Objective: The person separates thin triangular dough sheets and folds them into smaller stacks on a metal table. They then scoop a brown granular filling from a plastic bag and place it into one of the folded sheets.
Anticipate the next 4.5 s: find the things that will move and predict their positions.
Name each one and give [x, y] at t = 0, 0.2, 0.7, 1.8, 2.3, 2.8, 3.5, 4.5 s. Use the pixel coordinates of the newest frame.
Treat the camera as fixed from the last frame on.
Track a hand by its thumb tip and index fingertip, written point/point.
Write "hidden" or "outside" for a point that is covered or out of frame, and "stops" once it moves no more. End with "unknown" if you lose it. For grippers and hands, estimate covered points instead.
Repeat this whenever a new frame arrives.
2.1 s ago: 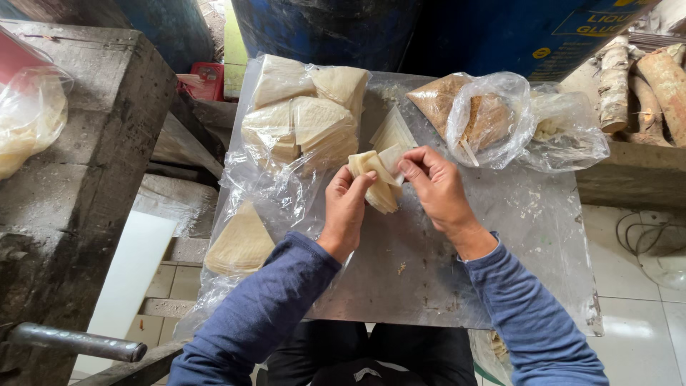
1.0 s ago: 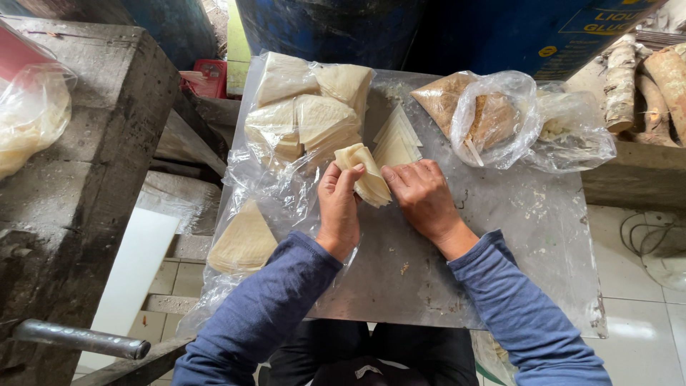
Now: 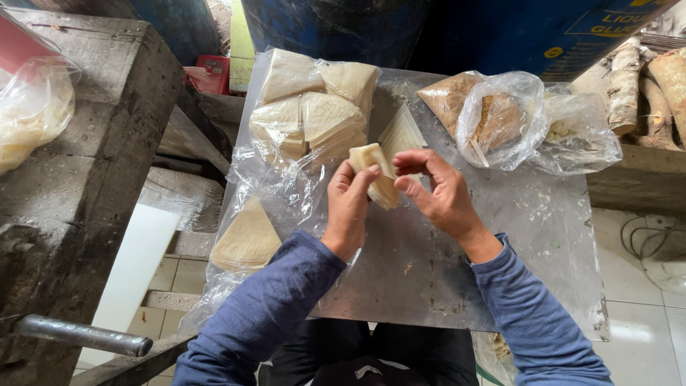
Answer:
stack of triangular dough sheets: [375, 175] [386, 174] [378, 164] [365, 166] [367, 168] [388, 169] [391, 173] [385, 172]
thin triangular dough sheet: hidden hidden [440, 140] [402, 161] [401, 163] [408, 153] stops
left hand: [372, 167]/[374, 158] [385, 167]/[388, 167] [365, 161]/[368, 158] [358, 159]/[358, 157] [360, 159]/[362, 157] [380, 168]/[389, 165] [391, 173]/[393, 167] [394, 172]/[390, 166]
right hand: [399, 183]/[400, 159] [405, 177]/[401, 163] [459, 138]/[454, 134] [396, 190]/[391, 174] [393, 196]/[388, 179] [398, 184]/[402, 160] [409, 174]/[409, 166] [403, 180]/[405, 172]

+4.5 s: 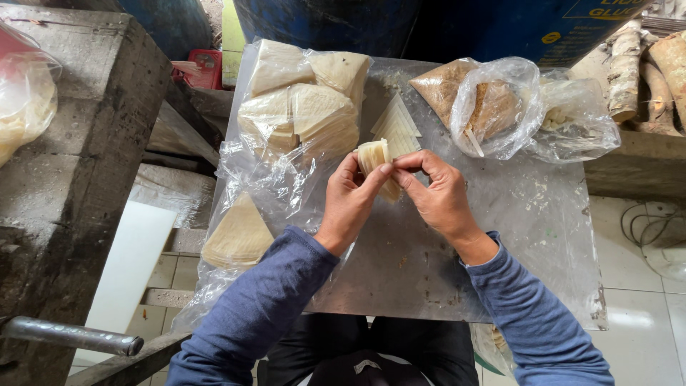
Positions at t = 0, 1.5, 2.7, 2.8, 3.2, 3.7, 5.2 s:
stack of triangular dough sheets: [377, 165] [378, 170] [353, 160] [353, 160] [353, 160] [359, 160] [356, 150]
left hand: [386, 165]/[383, 158] [384, 166]/[384, 163] [347, 148]/[348, 144] [347, 148]/[348, 145] [349, 148]/[348, 145] [353, 150]/[355, 145] [345, 141]/[351, 143]
right hand: [396, 173]/[398, 165] [394, 179]/[397, 163] [382, 187]/[381, 180] [381, 191]/[381, 185] [378, 199]/[378, 194] [386, 190]/[388, 183] [436, 145]/[437, 137]

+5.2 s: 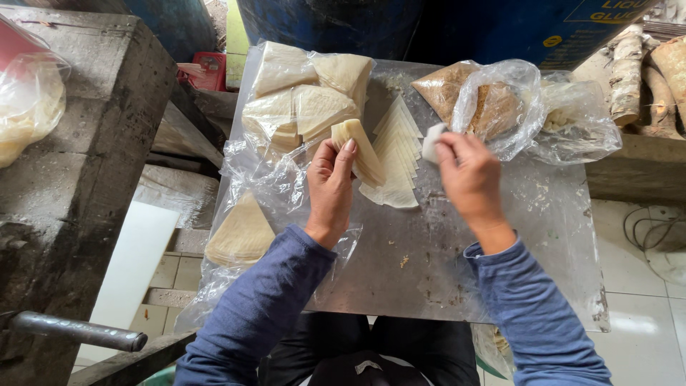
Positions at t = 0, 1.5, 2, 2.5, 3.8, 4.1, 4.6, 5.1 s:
stack of triangular dough sheets: [360, 151] [377, 159] [388, 169] [357, 149] [359, 151] [383, 167] [391, 174] [377, 176]
thin triangular dough sheet: [434, 143] [391, 198] [391, 198] [391, 198] hidden hidden hidden hidden
thin triangular dough sheet: hidden hidden [405, 157] [460, 135] [389, 208] stops
left hand: [350, 143]/[356, 144] [368, 155]/[375, 157] [384, 165]/[388, 162] [343, 142]/[352, 144] [349, 145]/[355, 151] [380, 161]/[385, 160] [396, 173]/[396, 167] [382, 168]/[383, 168]
right hand: [440, 147]/[441, 139] [398, 177]/[406, 156] [406, 173]/[409, 163] [469, 134]/[467, 128] [381, 212]/[383, 199] [399, 187]/[406, 164] [403, 185]/[408, 170] [395, 185]/[394, 175]

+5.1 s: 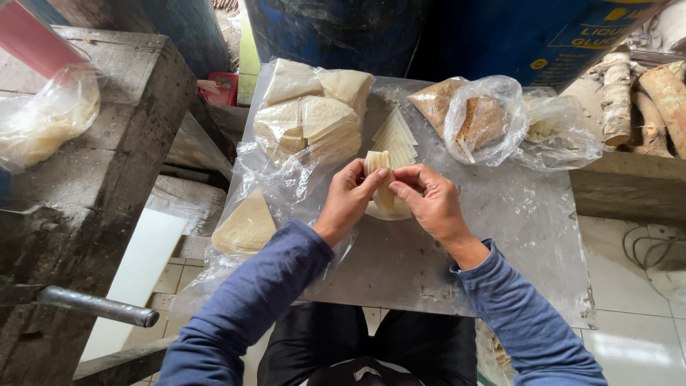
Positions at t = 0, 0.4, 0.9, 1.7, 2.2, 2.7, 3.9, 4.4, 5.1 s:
stack of triangular dough sheets: [379, 177] [377, 182] [373, 167] [355, 167] [358, 170] [357, 168] [372, 177] [385, 190] [381, 188]
thin triangular dough sheet: hidden [394, 173] [426, 153] [436, 178] [438, 167] [385, 197] [389, 215] stops
left hand: [384, 169]/[385, 170] [380, 175]/[380, 179] [357, 159]/[359, 161] [353, 158]/[355, 158] [356, 160]/[358, 160] [354, 158]/[356, 160] [370, 170]/[373, 169] [387, 187]/[388, 184] [393, 193]/[387, 187]
right hand: [396, 185]/[395, 176] [394, 194]/[395, 183] [436, 160]/[436, 152] [450, 167]/[442, 163] [454, 157]/[451, 153] [395, 217]/[387, 202] [401, 202]/[409, 184] [397, 204]/[400, 189] [402, 201]/[399, 193]

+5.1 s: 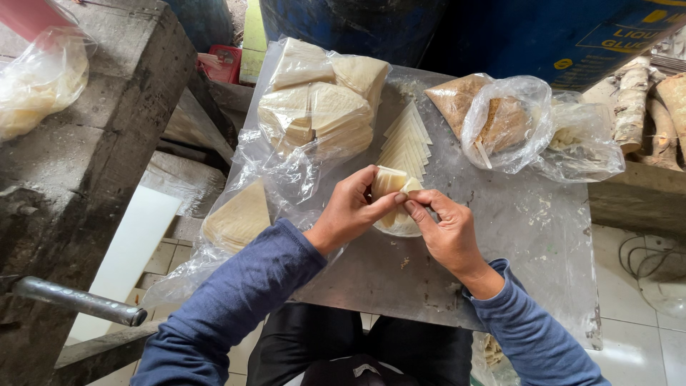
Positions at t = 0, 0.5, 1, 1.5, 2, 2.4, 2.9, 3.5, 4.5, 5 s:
stack of triangular dough sheets: [388, 190] [377, 183] [369, 177] [369, 176] [371, 178] [374, 181] [390, 199] [372, 177] stops
thin triangular dough sheet: [412, 188] [449, 171] [388, 217] [390, 211] [389, 214] [387, 229] [387, 229] [387, 229] hidden hidden
thin triangular dough sheet: hidden hidden hidden hidden hidden hidden [411, 189] hidden [383, 222] [383, 222]
left hand: [401, 197]/[394, 189] [379, 174]/[381, 168] [369, 168]/[369, 160] [370, 167]/[369, 161] [373, 169]/[371, 164] [377, 173]/[375, 170] [400, 198]/[397, 192] [372, 164]/[370, 164] [374, 168]/[373, 166] [375, 169]/[374, 167]
right hand: [409, 205]/[407, 196] [466, 166]/[463, 159] [399, 219]/[397, 206] [391, 240]/[384, 222] [391, 241]/[382, 222] [392, 232]/[398, 220] [407, 211]/[405, 194] [421, 201]/[417, 191] [391, 247]/[381, 230] [391, 247]/[380, 228]

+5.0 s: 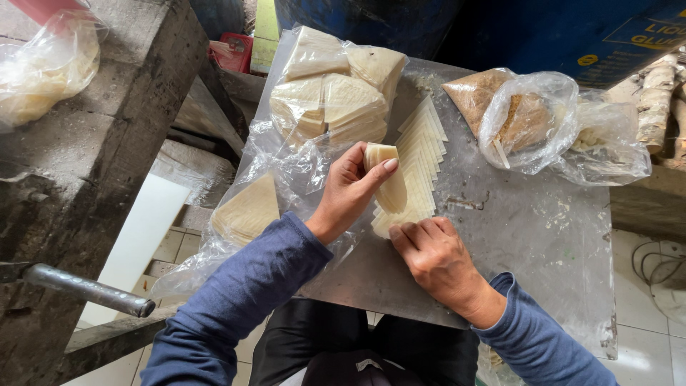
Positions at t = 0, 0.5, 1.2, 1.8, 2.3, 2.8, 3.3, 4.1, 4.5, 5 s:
stack of triangular dough sheets: [387, 176] [405, 187] [415, 194] [410, 200] [409, 200] [402, 170] [386, 174] [385, 174] [387, 175] [401, 190]
thin triangular dough sheet: [399, 220] [404, 233] [404, 233] [404, 233] [404, 233] [404, 233] [404, 233] hidden hidden hidden
thin triangular dough sheet: hidden hidden hidden hidden [429, 191] [469, 166] [409, 212] [398, 224] [399, 225] [401, 243]
left hand: [392, 164]/[389, 163] [400, 177]/[408, 174] [414, 194]/[419, 180] [416, 197]/[408, 192] [416, 200]/[412, 190] [389, 165]/[387, 160] [385, 162]/[381, 154] [385, 162]/[382, 156] [386, 163]/[383, 158] [403, 181]/[404, 174]
right hand: [404, 245]/[393, 226] [421, 213]/[435, 188] [430, 205]/[433, 185] [428, 204]/[426, 191] [427, 205]/[425, 191] [492, 171]/[490, 163] [417, 221]/[415, 209] [399, 255]/[392, 236] [398, 259]/[390, 240] [432, 215]/[441, 199]

